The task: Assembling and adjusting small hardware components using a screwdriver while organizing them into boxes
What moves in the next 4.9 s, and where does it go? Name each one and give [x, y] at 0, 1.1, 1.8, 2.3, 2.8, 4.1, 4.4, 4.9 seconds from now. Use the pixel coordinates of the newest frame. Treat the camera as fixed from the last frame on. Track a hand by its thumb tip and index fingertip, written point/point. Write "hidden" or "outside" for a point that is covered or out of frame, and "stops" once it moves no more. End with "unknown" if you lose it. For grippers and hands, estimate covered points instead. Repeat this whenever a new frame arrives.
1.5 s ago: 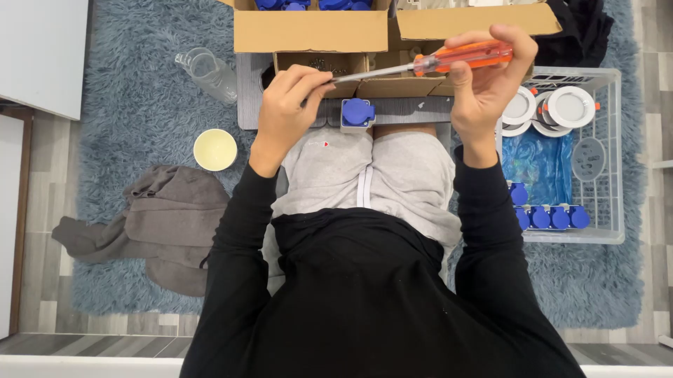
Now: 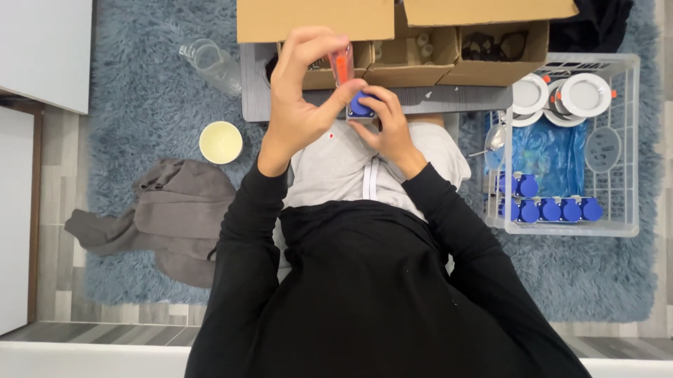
left hand: [362, 83]/[345, 43] [341, 65]/[351, 29] [349, 68]/[347, 32] [341, 67]/[348, 29] [342, 71]/[352, 35] [356, 78]/[357, 42] [352, 75]/[357, 40] [345, 75]/[355, 40]

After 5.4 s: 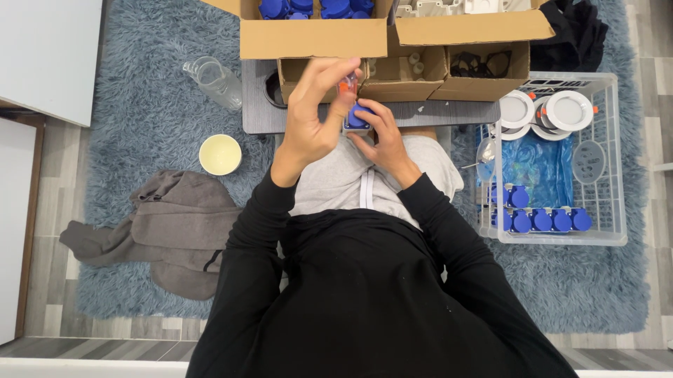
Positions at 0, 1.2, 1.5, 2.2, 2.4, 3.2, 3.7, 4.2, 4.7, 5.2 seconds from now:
orange-handled screwdriver: [347, 88] [349, 90] [355, 87] [288, 57] [294, 58] [262, 59] [246, 88] [258, 98] [258, 103] [264, 106]
small metal screw: hidden hidden hidden hidden hidden [319, 77] [349, 101] [356, 114] [361, 118] [364, 122]
left hand: [354, 92]/[359, 63] [353, 94]/[361, 63] [364, 104]/[367, 59] [305, 65]/[268, 32] [311, 67]/[279, 33] [281, 61]/[224, 39] [254, 84]/[165, 67] [272, 97]/[190, 76] [271, 101]/[186, 82] [277, 103]/[195, 86]
right hand: [349, 136]/[355, 111] [351, 135]/[355, 114] [352, 135]/[357, 115] [351, 134]/[355, 113] [350, 134]/[355, 113] [351, 135]/[355, 113] [361, 118]/[359, 92] [361, 124]/[360, 111] [369, 126]/[371, 115] [368, 131]/[373, 121]

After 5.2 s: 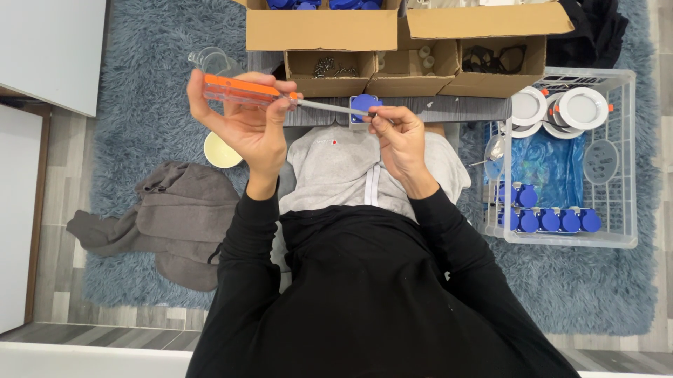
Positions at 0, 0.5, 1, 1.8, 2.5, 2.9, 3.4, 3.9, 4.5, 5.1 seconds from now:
orange-handled screwdriver: [271, 97] [241, 92] [260, 76] [310, 58] [326, 54] [333, 48] [339, 65] [338, 49] [342, 55] [343, 57]
small metal screw: [372, 114] [348, 99] [351, 94] [348, 103] hidden hidden hidden hidden hidden hidden
left hand: [284, 93]/[201, 74] [257, 84]/[161, 76] [283, 72]/[195, 51] [327, 63]/[281, 22] [346, 65]/[311, 17] [350, 54]/[332, 25] [345, 54]/[341, 43] [345, 48]/[336, 25] [345, 49]/[341, 11] [340, 45]/[348, 13]
right hand: [377, 123]/[382, 113] [359, 123]/[364, 108] [353, 127]/[355, 119] [356, 127]/[364, 133] stops

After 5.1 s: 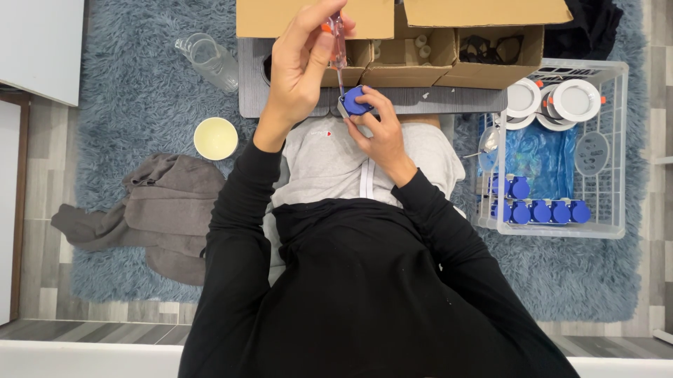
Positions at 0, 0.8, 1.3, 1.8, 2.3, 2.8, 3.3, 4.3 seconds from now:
left hand: [333, 35]/[342, 2] [332, 36]/[337, 0] [333, 36]/[345, 4] [359, 49]/[346, 9] [337, 34]/outside [353, 48]/[350, 7] [346, 40]/[345, 0] [344, 39]/[345, 2]

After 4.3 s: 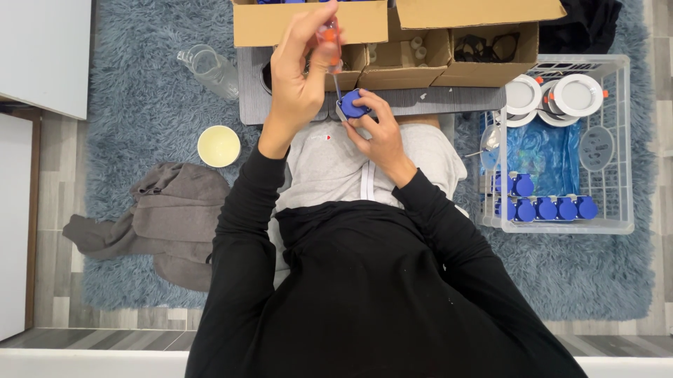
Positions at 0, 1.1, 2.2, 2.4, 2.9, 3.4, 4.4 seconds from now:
left hand: [337, 45]/[335, 10] [345, 48]/[337, 10] [337, 45]/[336, 10] [354, 54]/[344, 16] [340, 44]/[340, 13] [329, 44]/[340, 15] [329, 44]/[342, 14]

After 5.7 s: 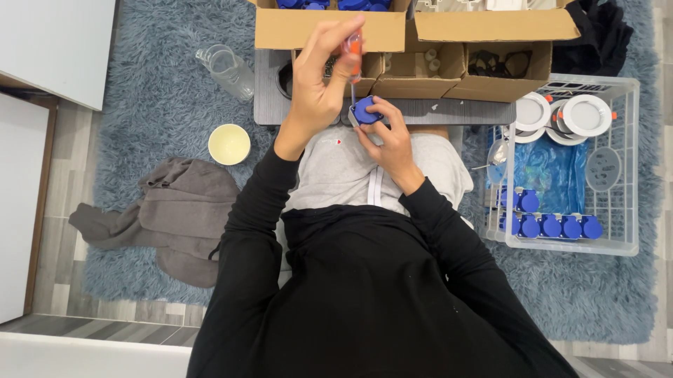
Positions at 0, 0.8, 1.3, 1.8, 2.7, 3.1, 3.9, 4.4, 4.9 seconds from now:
orange-handled screwdriver: [353, 60] [352, 57] [352, 61] [349, 60] [351, 61] [352, 61] [354, 61] [354, 65] [332, 139]
left hand: [360, 54]/[361, 21] [361, 54]/[358, 18] [349, 52]/[362, 24] [373, 63]/[361, 26] [355, 53]/[361, 19] [351, 53]/[361, 23] [355, 56]/[362, 22] [366, 80]/[367, 26] [349, 154]/[343, 128]
right hand: [357, 130]/[366, 135] [358, 130]/[366, 134] [357, 130]/[366, 135] [357, 130]/[366, 134] [357, 130]/[366, 134] [357, 130]/[367, 134] [358, 130]/[367, 134] [357, 130]/[367, 135] [380, 135]/[389, 128]

